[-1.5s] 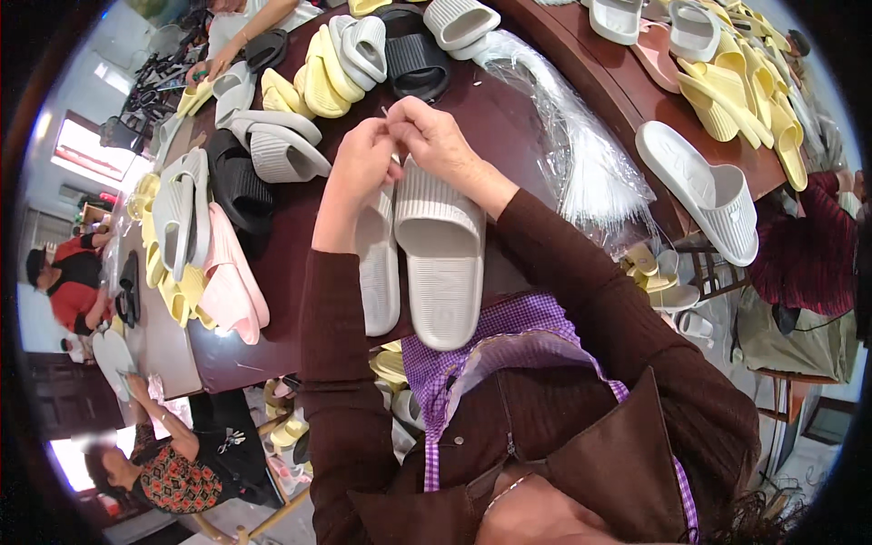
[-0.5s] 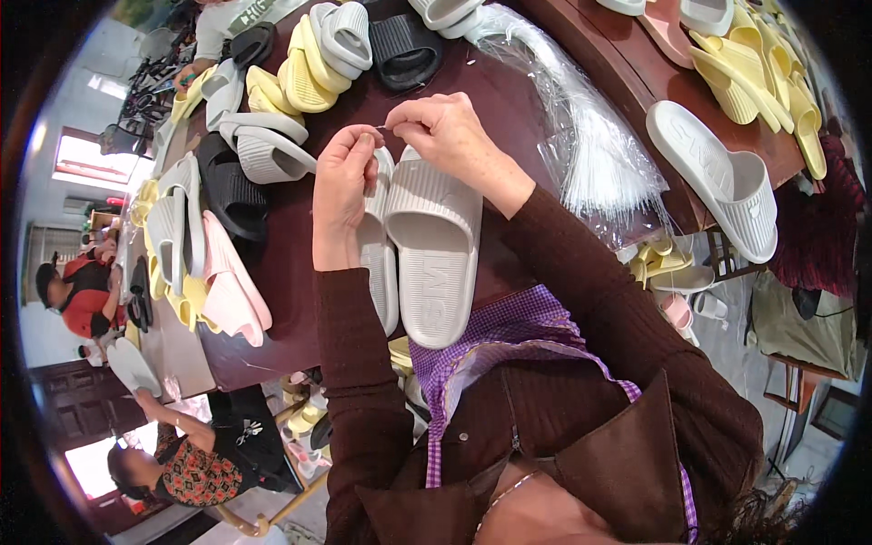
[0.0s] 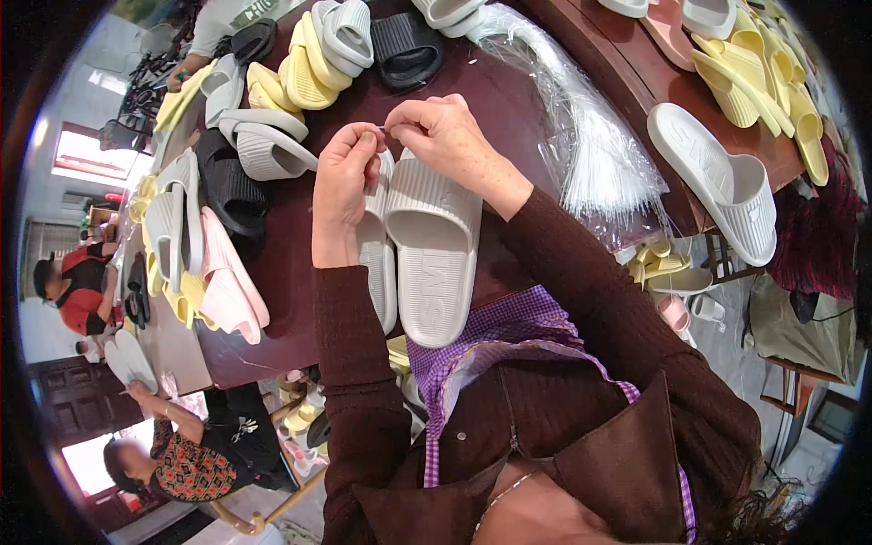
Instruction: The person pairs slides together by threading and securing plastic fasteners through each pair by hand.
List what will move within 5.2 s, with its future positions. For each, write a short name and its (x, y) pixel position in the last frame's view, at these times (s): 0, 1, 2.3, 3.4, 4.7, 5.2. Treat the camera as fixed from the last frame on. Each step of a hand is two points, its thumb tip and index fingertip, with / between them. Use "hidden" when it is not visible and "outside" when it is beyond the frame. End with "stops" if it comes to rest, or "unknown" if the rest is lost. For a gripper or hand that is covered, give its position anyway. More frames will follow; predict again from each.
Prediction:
light gray ribbed slide: (435, 243) (435, 243) (452, 203) hidden hidden hidden
light gray ribbed slide: (272, 151) (272, 151) (272, 151) (263, 150) (446, 180) (458, 185)
light gray ribbed slide: (266, 121) (266, 121) (266, 121) (259, 121) (338, 191) (359, 243)
right hand: (399, 128)/(396, 128) (398, 133)/(398, 130) (392, 235)/(410, 211) outside (515, 164)/(502, 159) (510, 129)/(496, 130)

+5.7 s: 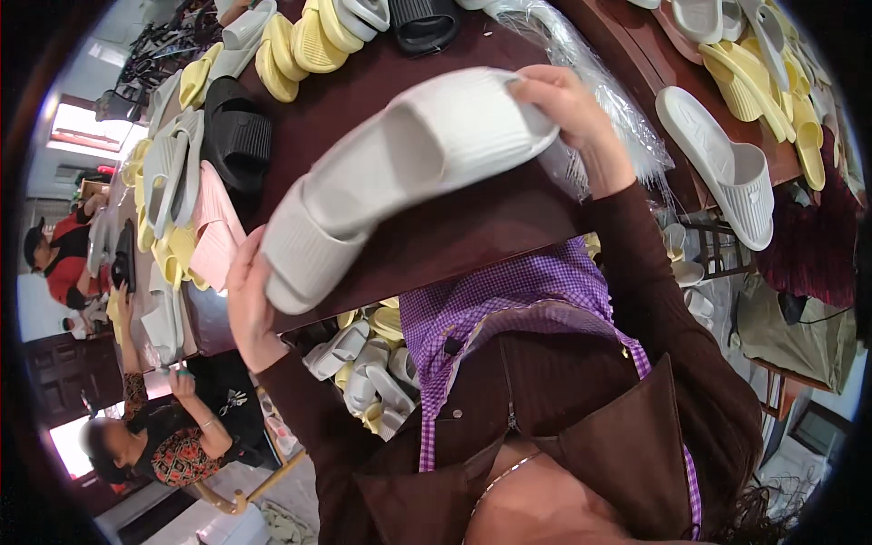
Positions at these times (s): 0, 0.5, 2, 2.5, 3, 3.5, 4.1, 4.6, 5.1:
light gray ribbed slide: (439, 140) (418, 122) (354, 162) stops
light gray ribbed slide: (316, 238) (427, 150) stops
thin plastic loop fastener: hidden hidden hidden (609, 292) (519, 232) (289, 257) (461, 217) (415, 234) (407, 167)
left hand: (267, 259)/(262, 231) (398, 313)/(399, 283) (398, 146)/(391, 135) (596, 273)/(611, 262) (505, 256)/(523, 251) (305, 268)/(337, 250) (450, 257)/(452, 247) (375, 261)/(376, 257) (389, 221)/(384, 232)
right hand: (513, 90)/(503, 93) (504, 109)/(501, 100) (658, 264)/(666, 258) (630, 312)/(625, 315) (545, 181)/(524, 156) (575, 121)/(569, 104) (480, 245)/(460, 222) (487, 155)/(478, 146) (466, 121)/(453, 111)

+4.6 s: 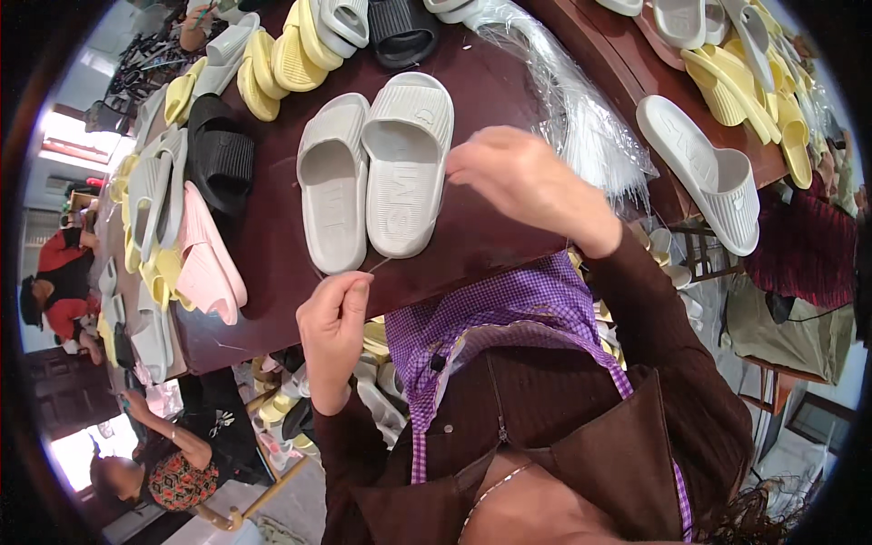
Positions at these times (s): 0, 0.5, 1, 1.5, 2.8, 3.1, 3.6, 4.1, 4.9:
thin plastic loop fastener: (398, 255) (389, 186) (404, 134) (400, 137) (330, 104) (337, 101) (351, 84) (383, 93) (385, 96)
left hand: (359, 281)/(360, 277) (373, 240)/(368, 252) (391, 171)/(385, 186) (391, 182)/(386, 195) (358, 157)/(353, 158) (354, 161)/(353, 159) (337, 108)/(343, 98) (374, 99)/(380, 100) (373, 98)/(380, 99)
right hand: (468, 173)/(459, 164) (447, 138)/(435, 128) (431, 68)/(446, 67) (411, 75)/(417, 73) (339, 98)/(332, 97) (346, 99)/(346, 99) (362, 85)/(360, 81) (400, 81)/(395, 83) (403, 102)/(402, 102)

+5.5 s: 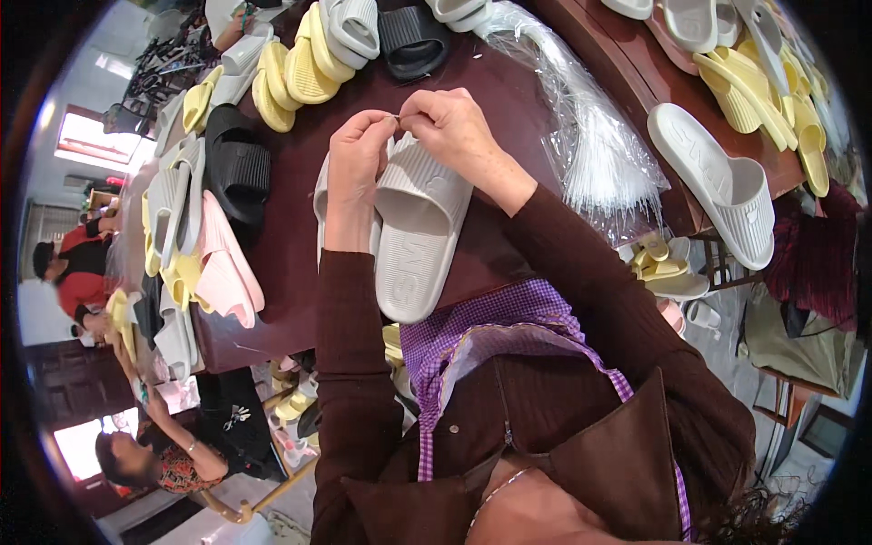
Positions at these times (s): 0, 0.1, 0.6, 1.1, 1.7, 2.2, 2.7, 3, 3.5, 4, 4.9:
light gray ribbed slide: (323, 198) (323, 198) (323, 198) (375, 203) (548, 57) (729, 36) (739, 70) stops
light gray ribbed slide: (420, 228) (420, 228) (420, 228) (450, 176) outside hidden hidden hidden hidden hidden hidden
light gray ribbed slide: (168, 202) (168, 202) (168, 202) (168, 202) (168, 202) (168, 202) (170, 203) (214, 183) (406, 163) (415, 253) (448, 210)
light gray ribbed slide: (192, 193) (192, 193) (192, 193) (192, 193) (192, 193) (192, 193) (196, 189) (174, 176) (313, 130) (268, 244) (369, 175)
left hand: (390, 121)/(395, 121) (389, 123)/(394, 123) (337, 140)/(336, 130) (306, 191)/(318, 187) (326, 183)/(334, 182) (303, 187)/(309, 182) (163, 241)/(173, 235) (215, 224)/(206, 206) (332, 230)/(340, 212) (238, 260)/(246, 244) (399, 196)/(396, 178)
right hand: (409, 117)/(410, 117) (408, 119)/(409, 120) (422, 104)/(418, 96) (382, 202)/(384, 167) (515, 3)/outside (764, 46)/(757, 23) outside (375, 190)/(340, 149) (476, 199)/(461, 178) (509, 259)/(491, 229) (551, 87)/(549, 75)

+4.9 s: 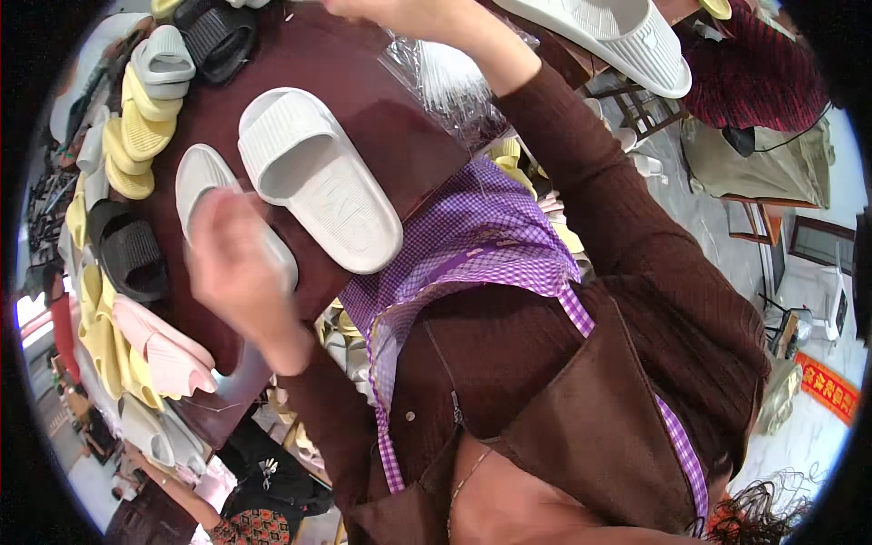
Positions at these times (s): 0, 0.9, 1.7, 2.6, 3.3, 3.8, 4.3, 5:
light gray ribbed slide: (218, 198) (216, 248) stops
thin plastic loop fastener: hidden (389, 169) (268, 343) (364, 181) (399, 249) (397, 225) (312, 197) (283, 189)
left hand: (237, 205)/(229, 189) (390, 272)/(404, 254) (281, 391)/(291, 371) (337, 223)/(328, 203) (375, 304)/(372, 303) (373, 287)/(370, 294) (318, 238)/(319, 249) (284, 242)/(291, 248)
right hand: (337, 7)/outside (391, 58)/(377, 53) (385, 78)/(362, 49) (429, 126)/(421, 127) (373, 203)/(397, 196) (392, 185)/(422, 193) (316, 157)/(355, 157) (253, 105)/(257, 101)

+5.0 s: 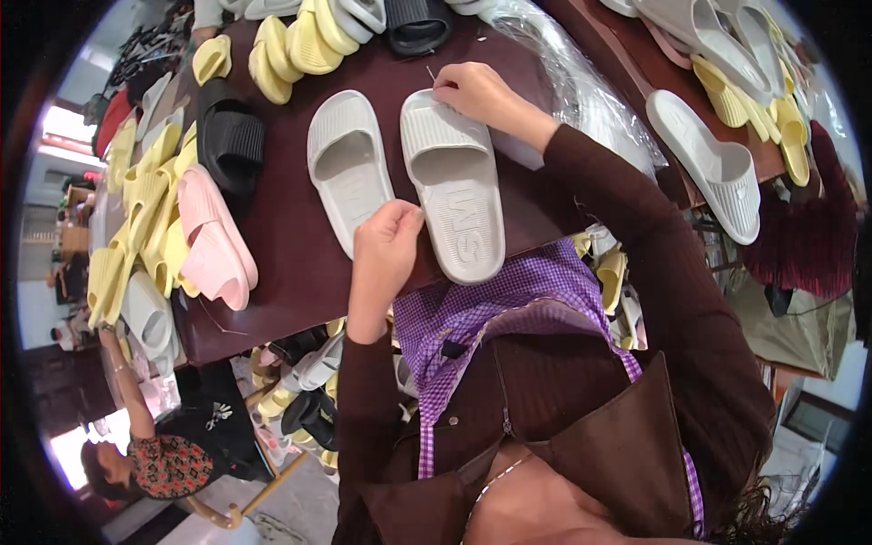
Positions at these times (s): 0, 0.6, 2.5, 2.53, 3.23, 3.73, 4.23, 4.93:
thin plastic loop fastener: (431, 170) (394, 157) (376, 80) (376, 81) (380, 87) stops
left hand: (415, 212)/(414, 221) (371, 147)/(370, 149) (367, 81)/(373, 84) (368, 82)/(374, 84) (373, 88)/(383, 93) (370, 88)/(381, 95) (374, 89)/(383, 95) (376, 93)/(383, 95)
right hand: (438, 88)/(440, 87) (403, 73)/(405, 75) (390, 84)/(388, 77) (390, 83)/(388, 77) (392, 86)/(387, 82) (391, 86)/(386, 83) (391, 87)/(391, 77) (388, 89)/(392, 76)

